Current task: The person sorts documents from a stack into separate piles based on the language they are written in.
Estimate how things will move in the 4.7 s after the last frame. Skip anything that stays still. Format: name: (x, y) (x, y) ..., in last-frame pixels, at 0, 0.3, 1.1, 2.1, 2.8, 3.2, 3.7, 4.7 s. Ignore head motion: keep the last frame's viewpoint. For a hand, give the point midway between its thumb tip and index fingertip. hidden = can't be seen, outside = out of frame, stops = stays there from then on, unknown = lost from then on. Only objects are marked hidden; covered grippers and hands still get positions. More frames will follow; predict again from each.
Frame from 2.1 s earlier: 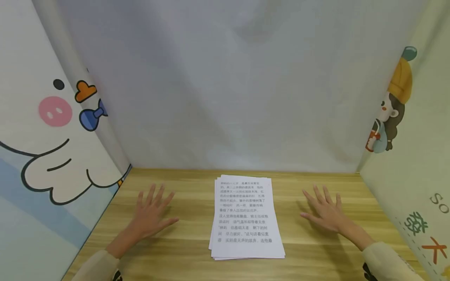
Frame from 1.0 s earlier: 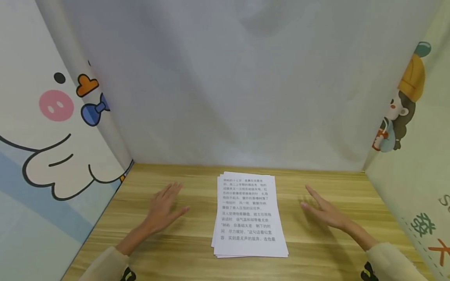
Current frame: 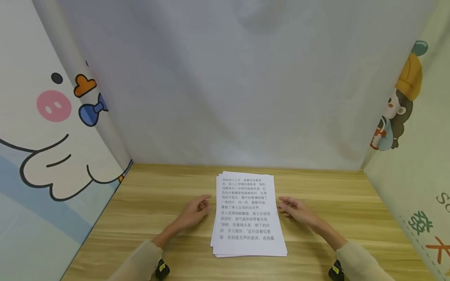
white sheet with Chinese text: (248, 212) (248, 212) (248, 212) (246, 211) (241, 205) (233, 205) (219, 205) (179, 203)
left hand: (209, 198) (214, 199) (217, 202) (217, 201) (210, 199) (203, 199) (190, 198) (152, 195)
right hand: (274, 198) (272, 200) (270, 201) (268, 204) (265, 199) (258, 200) (245, 200) (206, 199)

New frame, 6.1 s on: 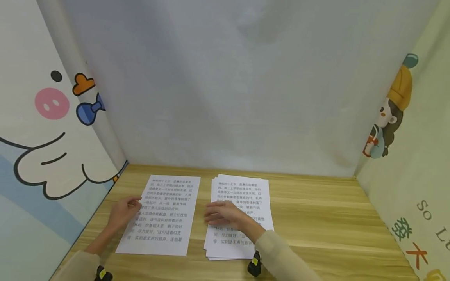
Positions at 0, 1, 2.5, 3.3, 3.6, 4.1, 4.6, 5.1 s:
white sheet with Chinese text: (242, 215) (242, 215) (243, 214) (242, 216) (242, 216) (243, 214) (240, 210) (229, 206)
left hand: (142, 198) (201, 206) (211, 207) (211, 209) (211, 210) (211, 209) (209, 205) (197, 202)
right hand: (206, 204) (256, 207) (268, 209) (265, 211) (264, 213) (265, 211) (264, 208) (254, 204)

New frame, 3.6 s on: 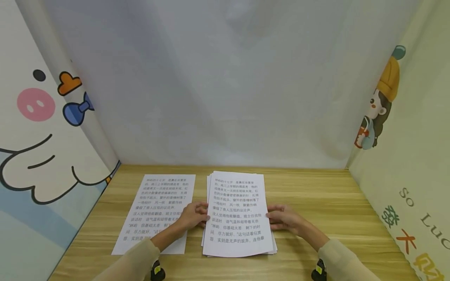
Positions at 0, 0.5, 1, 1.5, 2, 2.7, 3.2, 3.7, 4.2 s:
white sheet with Chinese text: (238, 212) (239, 210) (236, 206) (224, 202) (204, 203) (182, 204) (164, 207) (158, 210) (160, 213)
left hand: (208, 207) (207, 206) (205, 202) (193, 200) (175, 200) (152, 201) (134, 202) (130, 205) (131, 207)
right hand: (260, 208) (261, 206) (260, 203) (250, 199) (231, 198) (210, 200) (193, 204) (187, 204) (188, 206)

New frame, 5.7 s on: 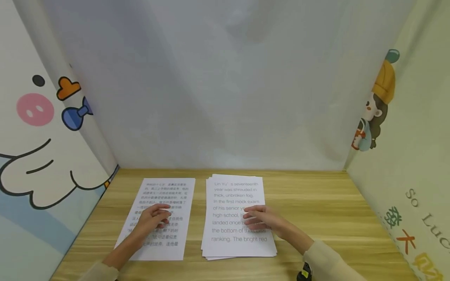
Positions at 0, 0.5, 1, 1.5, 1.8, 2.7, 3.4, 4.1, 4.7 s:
white sheet with English text: (238, 213) (238, 213) (238, 213) (238, 213) (238, 213) (237, 217) (240, 217) (244, 209) (263, 210)
left hand: (170, 206) (194, 208) (202, 209) (205, 210) (205, 211) (206, 210) (209, 213) (212, 209) (230, 211)
right hand: (243, 207) (264, 205) (263, 208) (262, 208) (262, 209) (259, 210) (258, 212) (266, 207) (283, 209)

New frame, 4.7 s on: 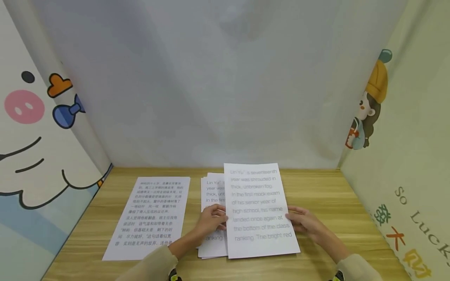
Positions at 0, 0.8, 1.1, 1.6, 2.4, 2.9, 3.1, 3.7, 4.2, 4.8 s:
white sheet with English text: (257, 208) (291, 204) (303, 208) (308, 213) stops
left hand: (224, 209) (257, 205) (268, 207) (276, 209) (274, 212) (257, 208) (246, 205) (215, 204) (198, 207) (201, 210)
right hand: (278, 207) (307, 207) (319, 207) (324, 209) (333, 211) (324, 209) (316, 208) (286, 207) (269, 210) (258, 211)

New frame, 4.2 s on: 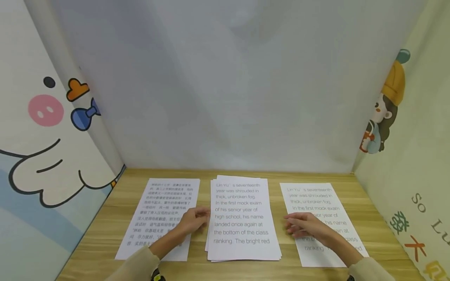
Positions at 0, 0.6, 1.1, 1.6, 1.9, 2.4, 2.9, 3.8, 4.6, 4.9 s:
right hand: (280, 214) (269, 215) (269, 215) (268, 213) (267, 214) (266, 215) (267, 214) (266, 213) (264, 207) (269, 202)

